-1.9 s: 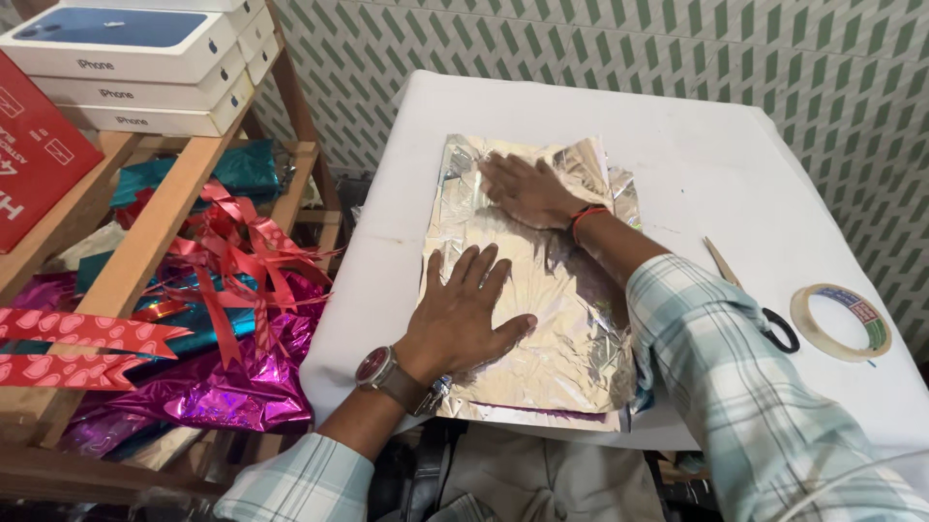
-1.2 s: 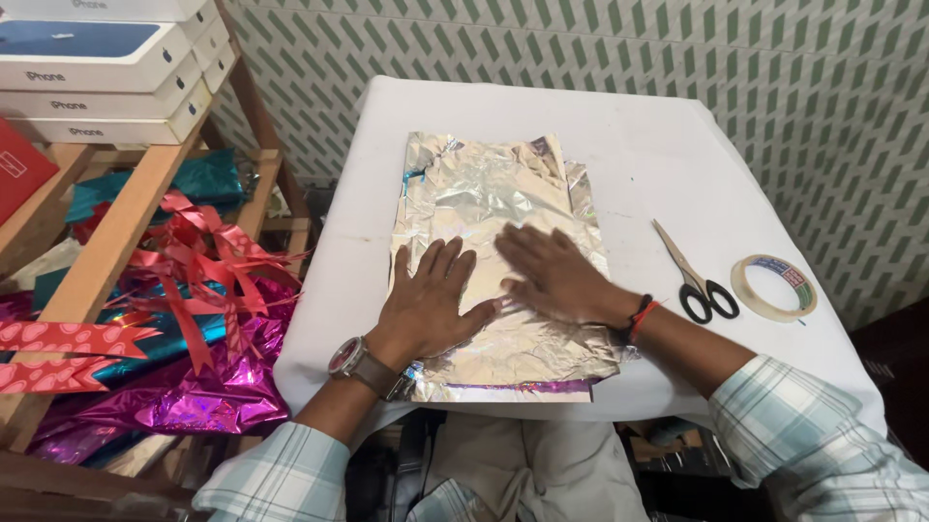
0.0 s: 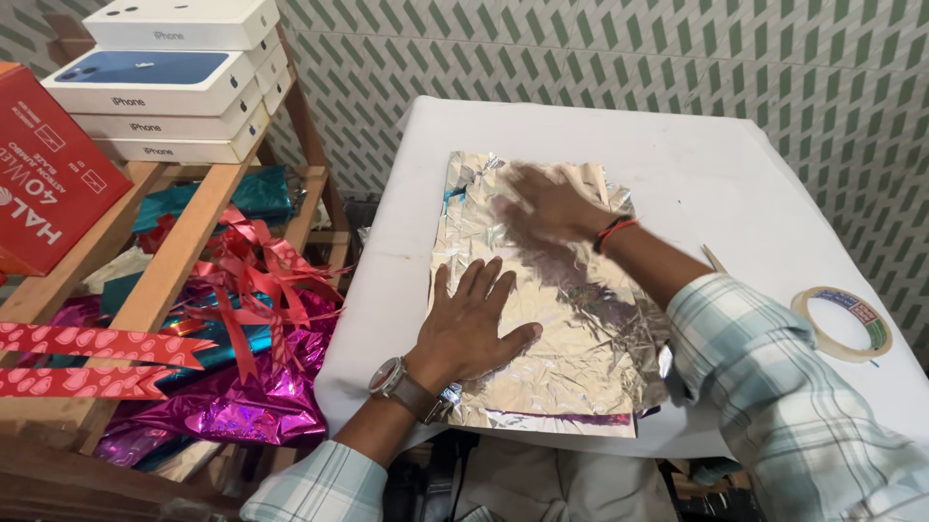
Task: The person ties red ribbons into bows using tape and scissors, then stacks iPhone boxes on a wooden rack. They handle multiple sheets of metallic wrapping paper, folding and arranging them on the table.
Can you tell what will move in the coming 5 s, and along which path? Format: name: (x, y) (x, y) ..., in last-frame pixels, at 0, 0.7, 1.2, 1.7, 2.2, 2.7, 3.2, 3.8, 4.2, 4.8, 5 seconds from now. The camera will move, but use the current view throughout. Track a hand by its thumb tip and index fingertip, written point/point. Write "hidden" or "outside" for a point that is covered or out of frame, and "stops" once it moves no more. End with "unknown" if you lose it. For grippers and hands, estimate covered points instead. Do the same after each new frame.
left hand: (537, 331)/(506, 273) (541, 327)/(508, 269) (487, 267)/(458, 239) (478, 269)/(435, 244) (483, 263)/(429, 231) (460, 252)/(422, 231) (468, 256)/(427, 224) (476, 265)/(450, 214) (465, 255)/(452, 227) stops
right hand: (506, 214)/(507, 177) (475, 178)/(483, 151) (653, 252)/(670, 235) (642, 255)/(649, 246) (651, 260)/(649, 258) (651, 256)/(642, 262) (643, 261)/(634, 264) (640, 262)/(627, 253) (650, 254)/(639, 264) (685, 248)/(632, 238) (693, 238)/(645, 241)

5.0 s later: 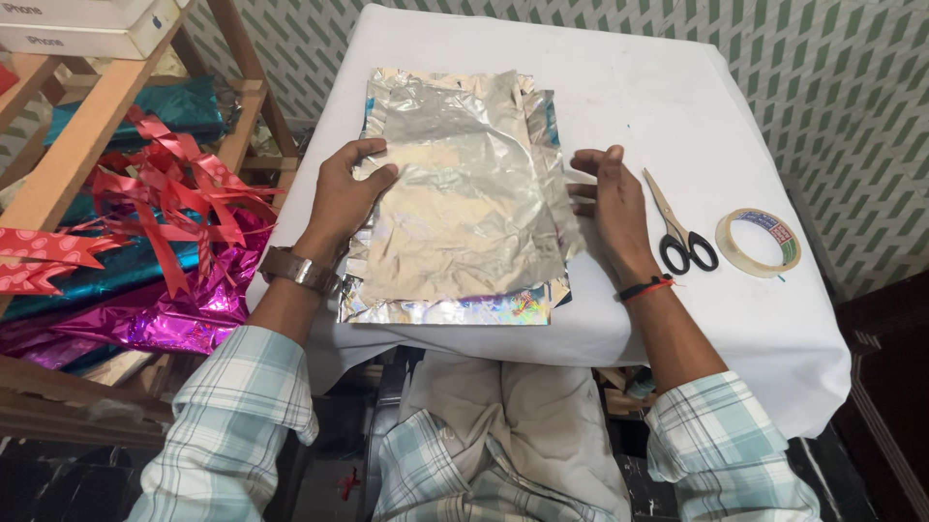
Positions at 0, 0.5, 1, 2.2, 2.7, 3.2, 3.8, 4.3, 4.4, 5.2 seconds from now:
stack of metallic wrapping sheets: (462, 194) (469, 181) (495, 169) (422, 30) (402, 16) (411, 13) (419, 4) outside outside (417, 13)
left hand: (398, 168)/(386, 143) (393, 147)/(389, 137) (414, 166)/(413, 140) (335, 100)/(307, 90) (339, 105)/(310, 89) (344, 107)/(318, 92) (303, 67)/(296, 66) (337, 0)/outside (373, 17)/(375, 7) (446, 106)/(447, 86)
right hand: (615, 150)/(577, 159) (627, 148)/(594, 169) (653, 140)/(597, 165) (455, 55)/(461, 57) (418, 44)/(430, 58) (428, 22)/(429, 51) (460, 139)/(463, 135) (472, 133)/(470, 130) (499, 109)/(496, 113) (593, 141)/(611, 113)

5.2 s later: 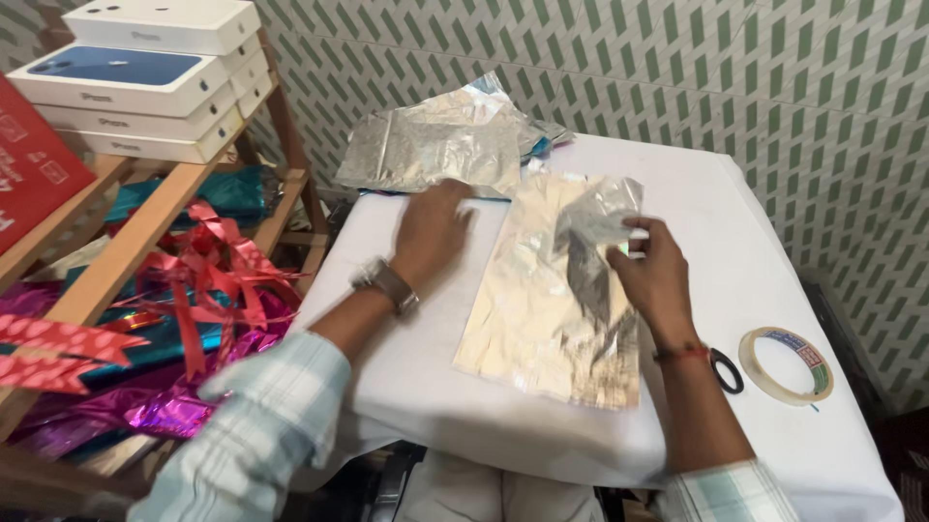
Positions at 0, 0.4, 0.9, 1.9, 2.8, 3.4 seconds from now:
stack of metallic wrapping sheets: (447, 142) (473, 126) (471, 119) (462, 141) stops
single silver holographic sheet: (559, 287) (539, 320) (535, 315) (541, 319) stops
white iPhone box: (163, 25) (163, 25) (163, 25) (163, 25) (373, 172) (549, 296)
left hand: (470, 216)/(472, 198) (463, 158)/(463, 164) (523, 159)/(514, 129) (452, 192)/(440, 150) (355, 57)/(377, 5) (533, 360)/(549, 326)
right hand: (611, 254)/(630, 227) (611, 300)/(611, 282) (607, 303)/(610, 285) (540, 386)/(548, 333) (540, 382)/(553, 332) (612, 343)/(604, 329)

